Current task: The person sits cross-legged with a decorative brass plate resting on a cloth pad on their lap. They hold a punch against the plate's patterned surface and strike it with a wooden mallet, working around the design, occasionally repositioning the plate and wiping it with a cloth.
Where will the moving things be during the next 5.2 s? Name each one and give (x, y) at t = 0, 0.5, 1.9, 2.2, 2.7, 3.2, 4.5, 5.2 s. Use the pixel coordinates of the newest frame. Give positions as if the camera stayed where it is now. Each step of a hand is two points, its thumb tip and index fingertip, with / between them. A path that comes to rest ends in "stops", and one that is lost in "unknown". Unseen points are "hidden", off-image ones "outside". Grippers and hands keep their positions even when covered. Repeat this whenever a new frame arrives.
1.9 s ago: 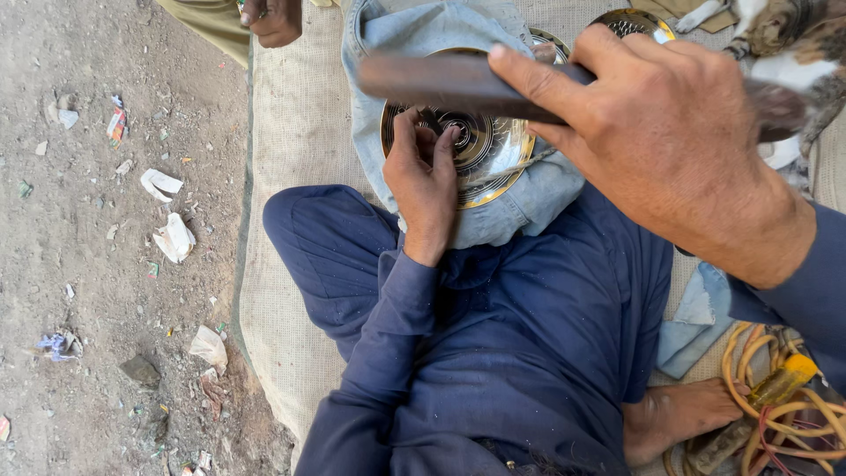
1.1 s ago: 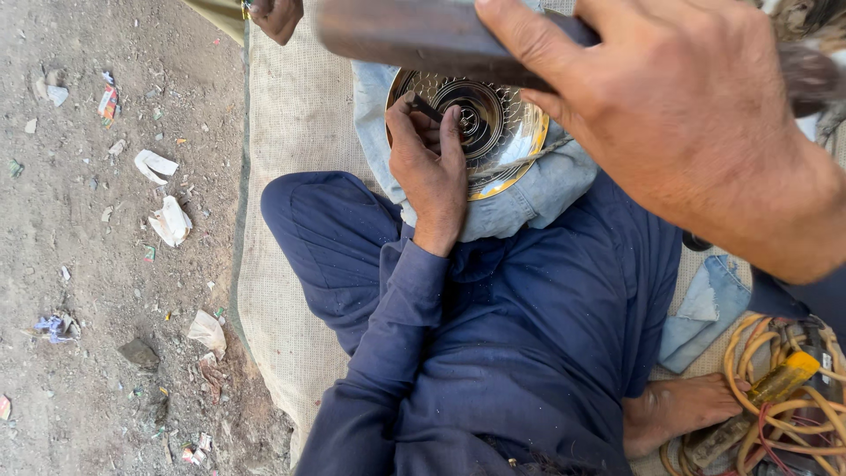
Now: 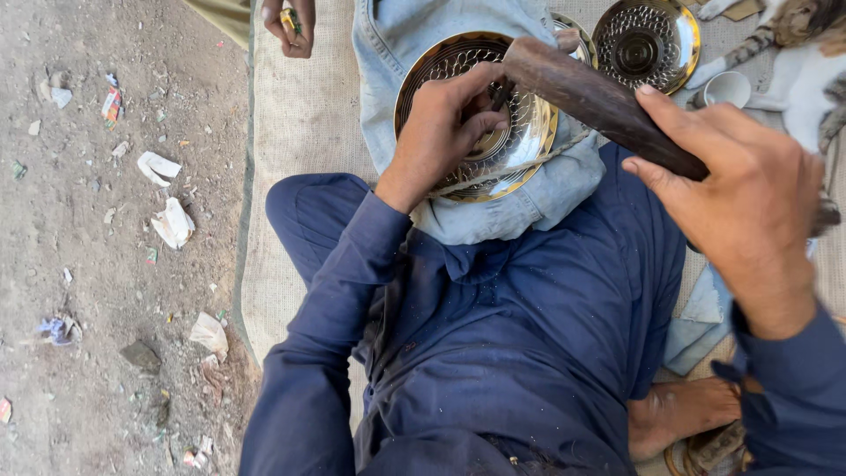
dark wooden mallet stick: (664, 135) (647, 167) (640, 50) (586, 60) (596, 57) (607, 53) (625, 155) (609, 234)
small metal punch: (502, 94) (522, 98) (431, 120) (427, 113) (436, 117) (442, 111) (514, 110) (527, 133)
left hand: (504, 123)/(506, 68) (510, 129)/(534, 80) (457, 115)/(428, 104) (456, 116)/(425, 108) (464, 120)/(427, 99) (471, 123)/(438, 93) (511, 141)/(528, 88) (515, 157)/(547, 126)
right hand: (635, 173)/(652, 96) (620, 203)/(671, 146) (585, 69)/(549, 3) (575, 84)/(515, 9) unknown

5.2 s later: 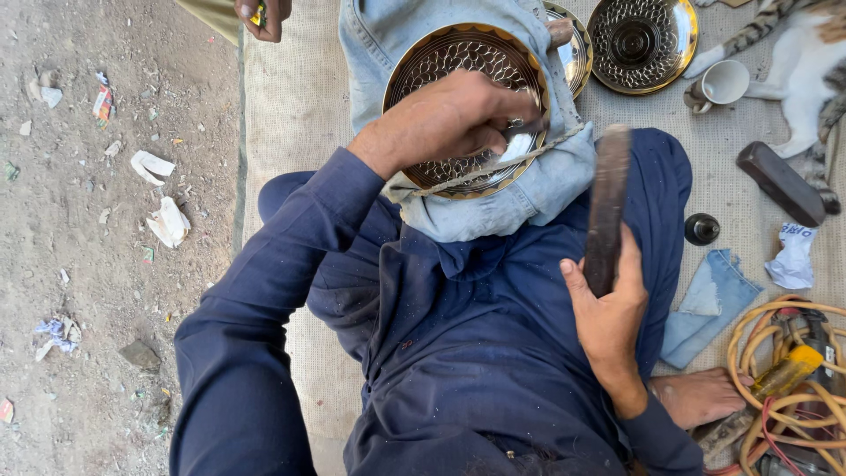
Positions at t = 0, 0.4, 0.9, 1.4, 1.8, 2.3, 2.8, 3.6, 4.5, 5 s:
dark wooden mallet stick: (605, 227) (602, 189) (651, 96) (635, 78) (631, 110) (604, 193) (600, 238) (609, 114) (574, 81) (633, 124)
small metal punch: (521, 127) (519, 120) (491, 91) (428, 103) (416, 120) (514, 110) (523, 148) (489, 85) (438, 96) (489, 91)
left hand: (509, 151)/(541, 119) (504, 141)/(536, 102) (488, 122)/(495, 73) (453, 116)/(423, 86) (444, 118)/(416, 114) (495, 136)/(531, 91) (498, 163)/(544, 141) (484, 116)/(496, 69) (463, 108)/(436, 69) (491, 123)/(494, 69)
right hand: (567, 262)/(614, 221) (583, 220)/(645, 169) (605, 145)/(640, 63) (594, 117)/(549, 39) (583, 117)/(515, 39) (563, 230)/(579, 210) (550, 266)/(591, 244) (595, 162)/(625, 95) (585, 135)/(602, 26) (589, 180)/(621, 144)

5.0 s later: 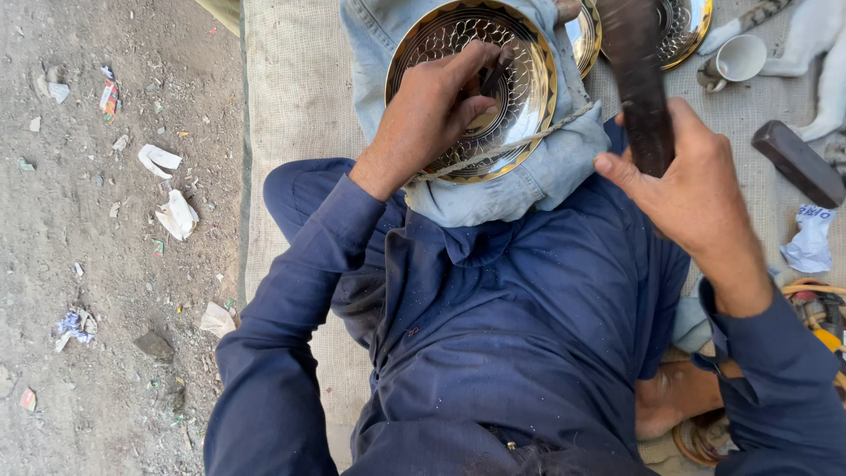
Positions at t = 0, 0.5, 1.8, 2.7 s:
dark wooden mallet stick: (644, 103) (597, 188) (664, 207) (669, 205)
small metal punch: (493, 71) (517, 102) (493, 4) outside
left hand: (496, 105)/(499, 48) (504, 127)/(539, 77) (497, 39)/outside (507, 6)/outside
right hand: (597, 163)/(631, 124) (571, 230)/(612, 203) (670, 204)/(639, 209) (680, 192)/(638, 196)

